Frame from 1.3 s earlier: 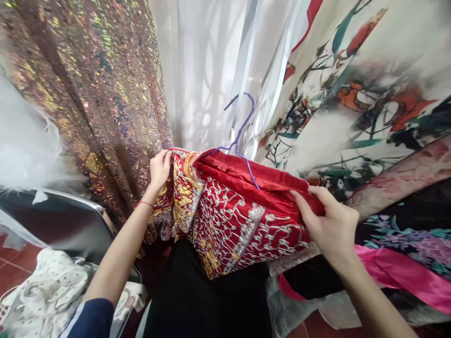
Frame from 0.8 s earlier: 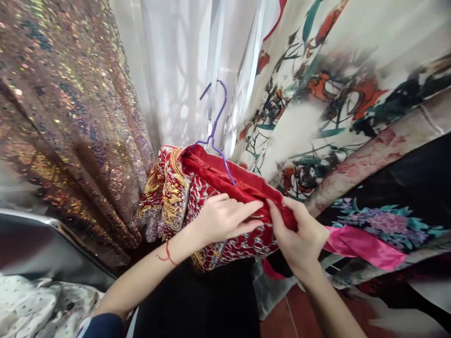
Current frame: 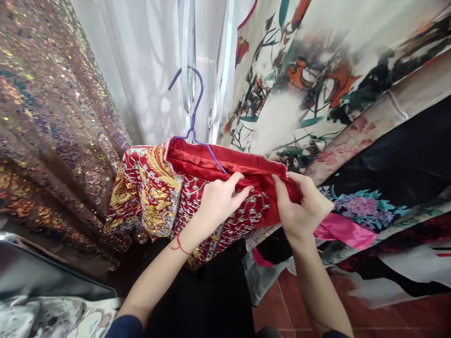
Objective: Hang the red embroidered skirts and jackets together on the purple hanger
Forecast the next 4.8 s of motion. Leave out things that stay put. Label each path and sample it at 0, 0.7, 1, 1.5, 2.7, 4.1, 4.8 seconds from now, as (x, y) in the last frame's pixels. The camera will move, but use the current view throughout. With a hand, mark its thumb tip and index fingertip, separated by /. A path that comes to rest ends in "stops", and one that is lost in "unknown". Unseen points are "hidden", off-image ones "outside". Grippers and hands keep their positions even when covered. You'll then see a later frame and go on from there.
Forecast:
red and gold embroidered jacket: (187, 188) (177, 185) (179, 187) (185, 195) (188, 202) (193, 195) (189, 200)
left hand: (247, 188)/(240, 182) (232, 180)/(228, 172) (244, 237)/(228, 200) (228, 228)/(223, 231) (195, 233)/(199, 234) (188, 235)/(184, 236) (181, 238)/(177, 239)
right hand: (278, 178)/(278, 177) (252, 204)/(251, 195) (238, 224)/(240, 230) (254, 183)/(254, 168) (234, 186)/(236, 184) (258, 184)/(262, 176) (201, 180)/(195, 171)

